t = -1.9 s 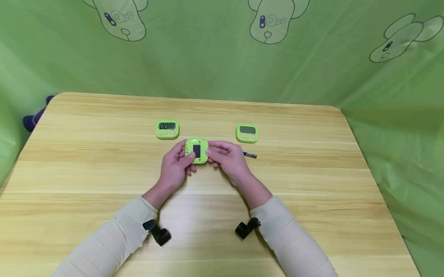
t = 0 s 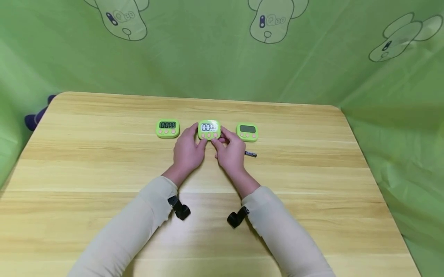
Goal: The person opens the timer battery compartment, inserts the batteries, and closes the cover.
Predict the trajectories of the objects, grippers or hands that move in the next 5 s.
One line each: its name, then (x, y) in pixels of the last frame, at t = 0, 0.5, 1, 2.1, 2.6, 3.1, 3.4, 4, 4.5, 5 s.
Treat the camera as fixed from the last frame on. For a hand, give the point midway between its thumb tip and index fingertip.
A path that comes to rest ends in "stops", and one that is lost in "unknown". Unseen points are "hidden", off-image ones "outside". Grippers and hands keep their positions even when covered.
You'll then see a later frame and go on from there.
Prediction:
green digital timer: (247, 132) (247, 132) (247, 132) (247, 132) (248, 132) (249, 134) (244, 141) (224, 152) (226, 156) (225, 157)
left hand: (213, 130) (213, 129) (212, 137) (251, 142) (252, 133) (250, 136) (245, 142) (227, 145) (232, 150) (234, 152)
right hand: (226, 132) (228, 130) (225, 148) (268, 140) (265, 134) (266, 139) (260, 148) (239, 161) (242, 154) (242, 155)

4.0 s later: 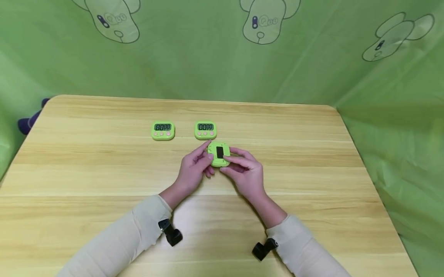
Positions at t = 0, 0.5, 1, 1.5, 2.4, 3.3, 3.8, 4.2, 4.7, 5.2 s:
green battery cover: (227, 153) (229, 158) (228, 159) (229, 159) (232, 173) (232, 177) stops
small dark battery: (246, 155) (246, 155) (246, 155) (246, 155) (246, 155) (247, 152) (243, 157) (234, 156) (224, 153) (225, 156)
left hand: (222, 147) (228, 151) (229, 153) (229, 154) (225, 149) stops
right hand: (235, 163) (238, 155) (237, 156) (237, 156) (243, 170) (256, 153) (252, 156) (245, 159) (237, 159) (237, 158)

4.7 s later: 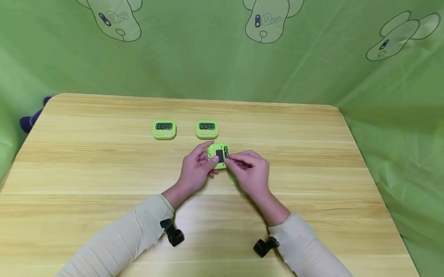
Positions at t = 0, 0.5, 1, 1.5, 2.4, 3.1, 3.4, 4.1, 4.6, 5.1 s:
green digital timer: (219, 156) (219, 156) (220, 157) (219, 155) (219, 156) (219, 157) (219, 157) (221, 153) (236, 147) (241, 134)
green battery cover: (234, 178) (234, 178) (234, 178) (234, 178) (234, 158) (227, 157) (227, 157) (229, 152) hidden hidden
left hand: (227, 149) (227, 149) (228, 150) (227, 148) (227, 149) (227, 149) (227, 149) (228, 146) (241, 147) (245, 137)
right hand: (238, 159) (239, 157) (237, 152) (246, 163) (246, 156) (237, 151) (237, 150) (239, 153) (253, 151) (259, 137)

